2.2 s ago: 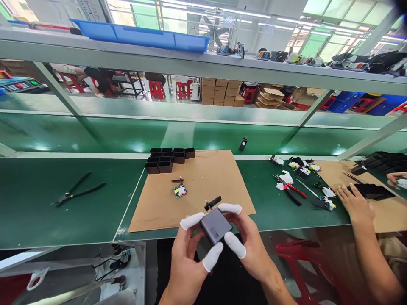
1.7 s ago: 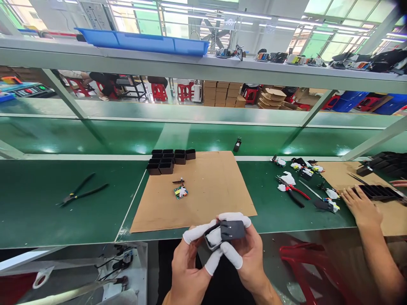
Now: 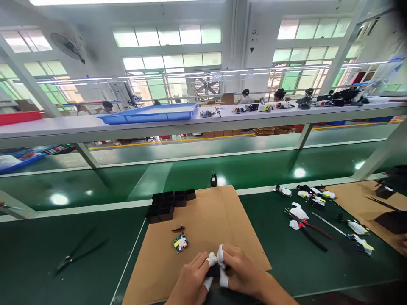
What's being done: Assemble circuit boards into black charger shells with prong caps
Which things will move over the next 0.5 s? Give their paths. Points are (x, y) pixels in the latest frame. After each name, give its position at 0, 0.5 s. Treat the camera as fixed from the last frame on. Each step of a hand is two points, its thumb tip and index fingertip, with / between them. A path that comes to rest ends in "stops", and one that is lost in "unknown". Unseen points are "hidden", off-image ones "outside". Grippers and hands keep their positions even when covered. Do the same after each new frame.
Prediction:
black charger shell: (213, 270) (202, 264)
left hand: (195, 290)/(212, 273) (186, 278)/(203, 266)
right hand: (227, 272)/(225, 272) (225, 262)/(226, 266)

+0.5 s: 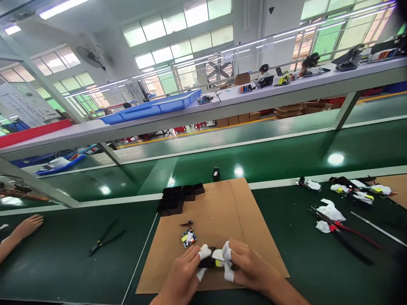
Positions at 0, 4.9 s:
black charger shell: (206, 262) outside
white-coated circuit board with wired prong cap: (218, 258) outside
left hand: (191, 274)/(207, 265) outside
right hand: (231, 263)/(231, 269) outside

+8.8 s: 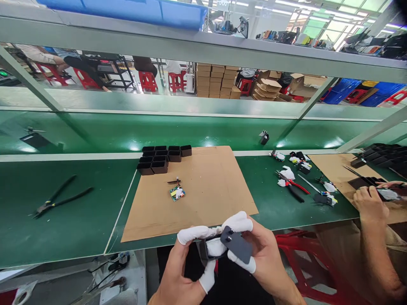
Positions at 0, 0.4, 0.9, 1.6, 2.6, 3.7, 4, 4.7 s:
black charger shell: (207, 252) (208, 254) (210, 258) (211, 267) (208, 262) (199, 222) (198, 212) (205, 222)
white-coated circuit board with wired prong cap: (226, 245) (226, 249) (228, 253) (231, 262) (221, 256) (208, 218) (206, 204) (228, 218)
left hand: (210, 255)/(204, 233) (208, 261)/(214, 237) (207, 271)/(213, 242) (212, 283)/(225, 257) (224, 272)/(217, 252) (200, 227)/(205, 220) (206, 209)/(207, 201) (227, 228)/(210, 205)
right hand: (222, 258)/(226, 240) (223, 248)/(228, 237) (222, 258)/(228, 239) (228, 258)/(232, 246) (233, 268)/(226, 237) (218, 217)/(219, 226) (224, 211)/(220, 212) (234, 244)/(233, 201)

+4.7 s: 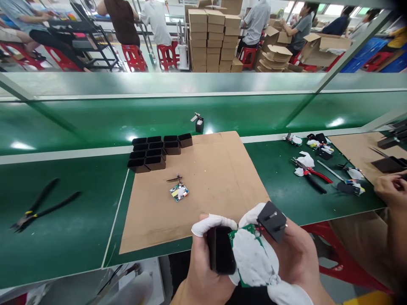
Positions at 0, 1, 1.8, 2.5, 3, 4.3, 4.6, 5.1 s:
black charger shell: (220, 250) (210, 261) (212, 263) (210, 263) (211, 262) (213, 263) (213, 263) (214, 282)
white-coated circuit board with wired prong cap: (256, 251) (232, 258) (232, 260) (230, 262) (231, 261) (233, 266) (234, 266) outside
left hand: (250, 255)/(226, 226) (235, 263)/(213, 233) (238, 262)/(215, 231) (239, 262)/(216, 231) (238, 262)/(218, 233) (239, 265)/(216, 233) (239, 263)/(215, 231) (242, 279)/(215, 252)
right hand: (274, 304)/(259, 221) (226, 296)/(229, 247) (228, 298)/(223, 246) (230, 288)/(220, 241) (229, 289)/(219, 243) (228, 293)/(228, 257) (228, 294)/(231, 260) outside/(248, 281)

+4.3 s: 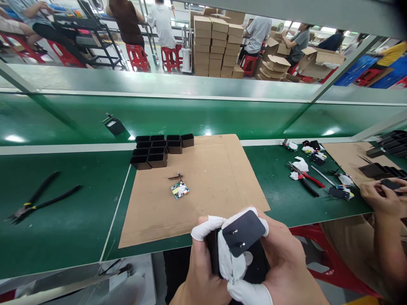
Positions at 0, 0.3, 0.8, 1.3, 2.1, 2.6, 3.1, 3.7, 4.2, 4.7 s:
black charger shell: (214, 253) (214, 253) (217, 267) (216, 269) (214, 269) (215, 267) (215, 268) (220, 259) (221, 241) (220, 239)
white-coated circuit board with wired prong cap: (235, 252) (235, 252) (252, 278) (244, 280) (240, 278) (239, 278) (229, 264) (220, 241) (223, 213) (224, 215)
left hand: (238, 256)/(218, 225) (238, 255)/(217, 223) (242, 266)/(219, 239) (259, 298)/(222, 237) (228, 258)/(224, 237) (240, 280)/(222, 239) (240, 266)/(217, 231) (236, 259)/(225, 221) (215, 248)/(209, 224) (217, 242)/(210, 222)
right hand: (229, 276)/(231, 242) (229, 278)/(234, 245) outside/(250, 258) outside/(238, 260) outside/(231, 266) (226, 298)/(226, 258) (226, 284)/(224, 267) (236, 287)/(232, 244) (227, 259)/(228, 222) (229, 239)/(226, 217)

